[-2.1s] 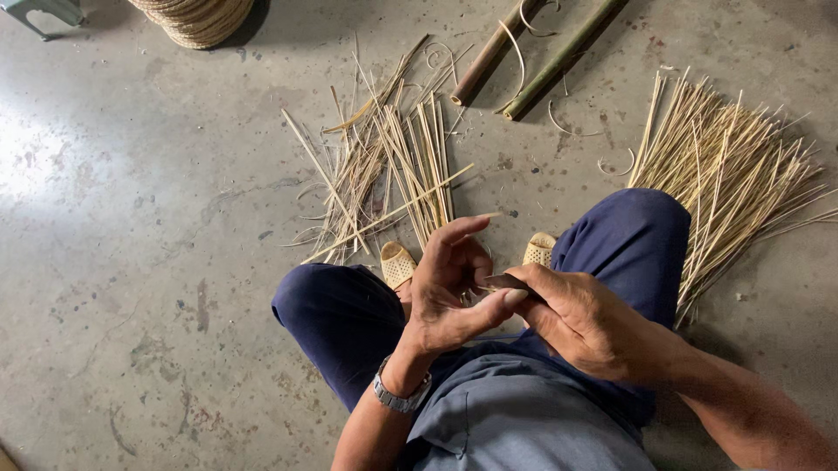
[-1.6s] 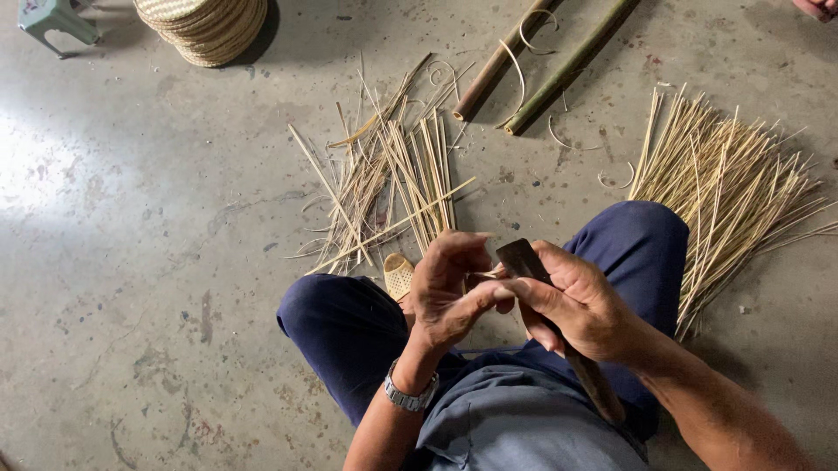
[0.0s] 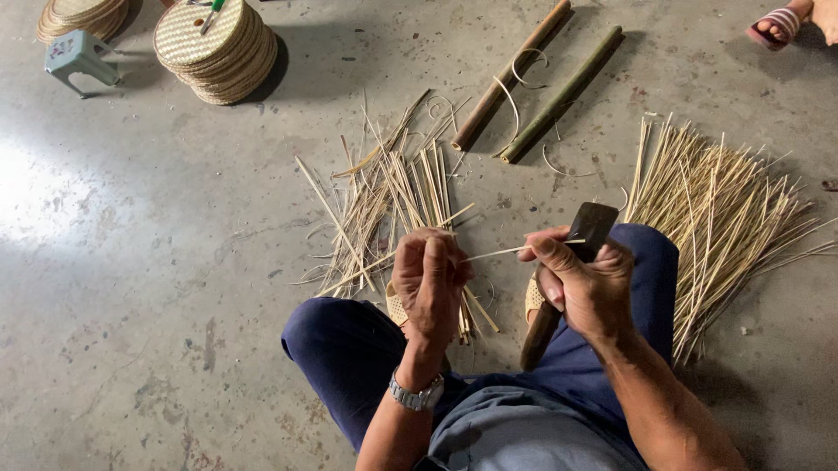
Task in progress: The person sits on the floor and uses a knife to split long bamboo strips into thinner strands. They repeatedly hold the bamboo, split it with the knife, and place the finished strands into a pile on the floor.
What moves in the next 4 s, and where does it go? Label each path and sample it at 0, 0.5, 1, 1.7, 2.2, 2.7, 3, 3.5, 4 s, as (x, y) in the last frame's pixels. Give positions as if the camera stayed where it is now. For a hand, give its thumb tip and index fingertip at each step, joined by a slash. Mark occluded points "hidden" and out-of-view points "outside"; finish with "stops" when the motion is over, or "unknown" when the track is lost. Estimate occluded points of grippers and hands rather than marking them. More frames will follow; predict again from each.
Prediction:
wooden-handled knife: (570, 279) (575, 281) (561, 270) (544, 276) (561, 260) (610, 251) (527, 282) (541, 269) (529, 278)
long thin bamboo strip: (495, 254) (514, 247) (504, 246) (507, 248) (501, 240) (519, 238) (498, 251) (503, 239) (503, 243)
left hand: (436, 248)/(445, 245) (485, 251)/(481, 247) (470, 249)/(477, 250) (486, 248)/(484, 246) (473, 248)/(478, 243) (427, 240)/(458, 251) (458, 238)/(472, 242) (468, 246)/(464, 246) (470, 254)/(461, 242)
right hand: (545, 247)/(536, 244) (551, 258)/(542, 233) (542, 239)/(529, 233) (516, 254)/(508, 239) (537, 234)/(531, 232) (605, 215)/(595, 214) (493, 261)/(489, 240) (521, 239)/(513, 236) (495, 254)/(491, 247)

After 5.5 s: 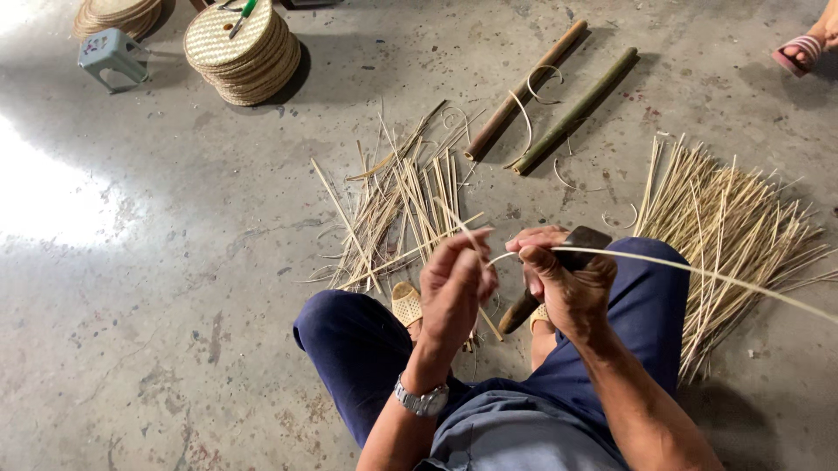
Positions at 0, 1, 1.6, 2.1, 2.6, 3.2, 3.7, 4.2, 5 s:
wooden-handled knife: (557, 277) (547, 286) (534, 282) (539, 277) (513, 293) (508, 276) (506, 282) (537, 313) (525, 296)
long thin bamboo strip: (557, 249) (561, 247) (570, 239) (582, 227) (565, 264) (569, 281) (561, 301) (578, 299) (551, 239)
left hand: (467, 261)/(480, 246) (456, 248)/(468, 251) (460, 247)/(471, 238) (456, 247)/(470, 249) (449, 245)/(465, 244) (438, 238)/(456, 236) (441, 237)/(454, 236) (428, 235)/(440, 238) (498, 288)/(488, 268)
right hand: (530, 254)/(523, 248) (520, 258)/(510, 255) (511, 255)/(502, 257) (522, 245)/(505, 250) (491, 262)/(478, 254) (473, 257)/(468, 249) (473, 261)/(469, 258) (497, 283)/(493, 278) (501, 249)/(498, 252)

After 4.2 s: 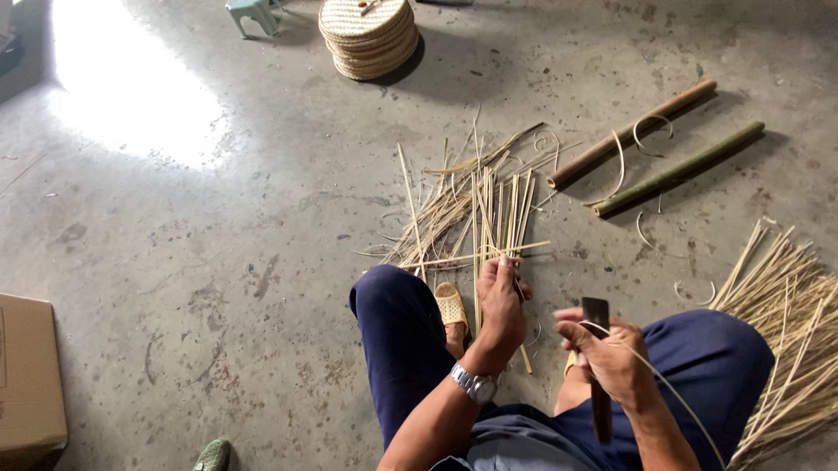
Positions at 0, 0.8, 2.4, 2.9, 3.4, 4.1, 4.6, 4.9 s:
wooden-handled knife: (598, 366) (587, 345) hidden (721, 463) outside (610, 425) (625, 383) (662, 399)
long thin bamboo strip: (648, 366) (632, 297) hidden hidden hidden hidden hidden hidden
left hand: (504, 256)/(515, 262) (562, 328)/(555, 306) (511, 370)/(507, 365) (490, 378)/(481, 368) (494, 383)/(486, 374) (471, 399)/(463, 386) (441, 415)/(433, 403) (431, 420)/(422, 407)
right hand: (565, 323)/(560, 317) (574, 292)/(569, 293) unknown

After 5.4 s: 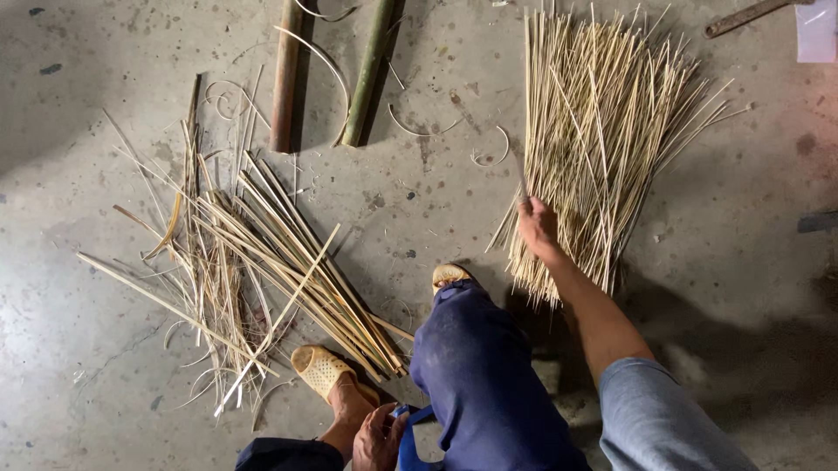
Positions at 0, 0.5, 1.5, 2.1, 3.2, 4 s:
wooden-handled knife: (525, 203) (475, 201) stops
few thin bamboo strands: hidden hidden (509, 119) (528, 128) (493, 140) (493, 140)
right hand: (521, 198)/(521, 211) (463, 190)/(472, 182) (518, 157)/(522, 159) (522, 162)/(526, 160) (516, 161)/(521, 169) (523, 167)/(523, 167)

